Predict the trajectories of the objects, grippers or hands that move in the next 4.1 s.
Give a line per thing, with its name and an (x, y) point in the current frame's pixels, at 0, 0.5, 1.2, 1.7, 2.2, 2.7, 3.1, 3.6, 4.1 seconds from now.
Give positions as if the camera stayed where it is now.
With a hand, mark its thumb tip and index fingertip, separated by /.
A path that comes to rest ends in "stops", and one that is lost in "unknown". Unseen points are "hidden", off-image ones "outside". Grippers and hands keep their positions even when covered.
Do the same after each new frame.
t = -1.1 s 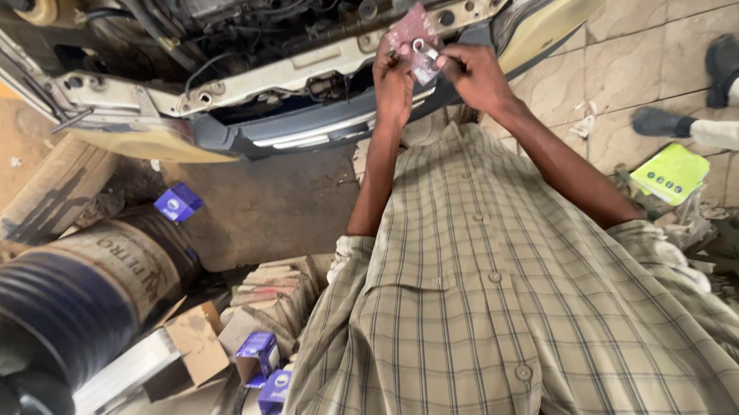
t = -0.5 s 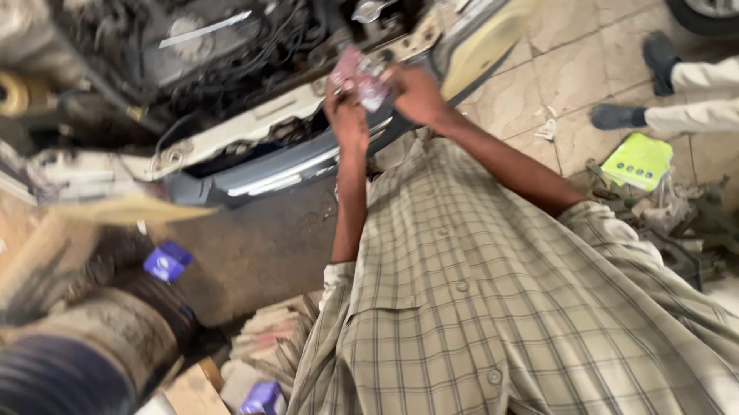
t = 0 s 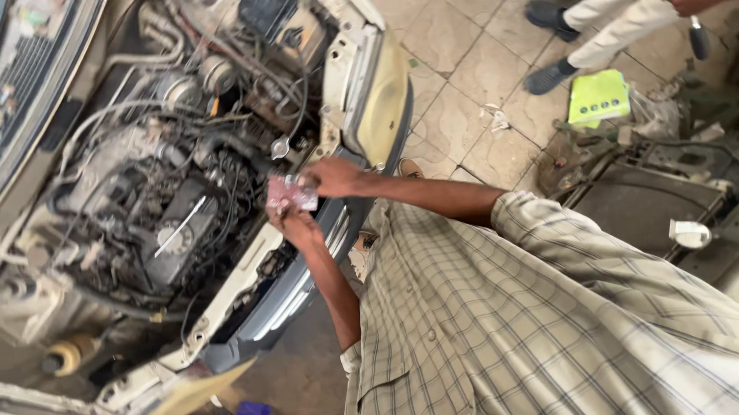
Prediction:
small pink plastic packet: (291, 194) (282, 196) (291, 190) (304, 185) (313, 189) (314, 185) (307, 183) (312, 184) (315, 186)
silver ring spanner: (335, 182) (319, 183) (333, 169) (345, 166) stops
left hand: (290, 200)/(281, 190) (282, 202)/(267, 191) (290, 196)/(275, 184) (305, 192)/(293, 182) (308, 194)/(298, 184) (304, 188)/(299, 183) (304, 188)/(295, 182) (307, 187)/(302, 180) (312, 190)/(301, 182)
right hand: (314, 190)/(310, 188) (300, 187)/(303, 187) (310, 183)/(306, 176) (317, 177)/(324, 184) (326, 178)/(336, 183) (324, 171)/(344, 175) (326, 175)/(342, 183) (325, 173)/(345, 180) (325, 173)/(337, 178)

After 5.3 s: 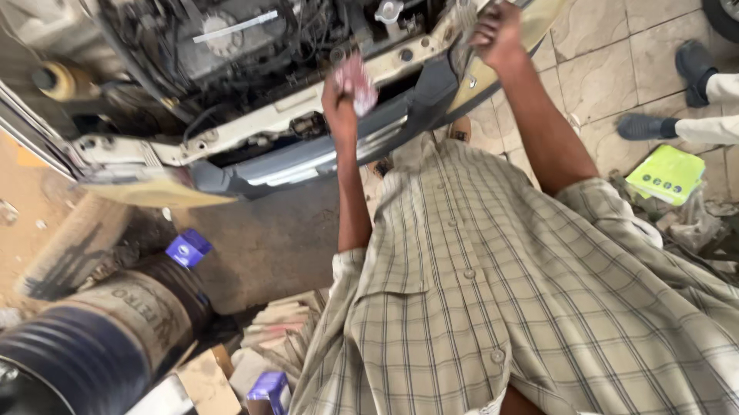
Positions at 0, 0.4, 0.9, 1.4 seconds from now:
small pink plastic packet: (356, 83) (350, 125) stops
silver ring spanner: (490, 28) (531, 18) hidden hidden
left hand: (347, 91)/(346, 71) (343, 129)/(342, 112) (351, 134)/(353, 126) (346, 130)/(345, 131)
right hand: outside/(495, 13) outside outside (531, 2)/(528, 6)

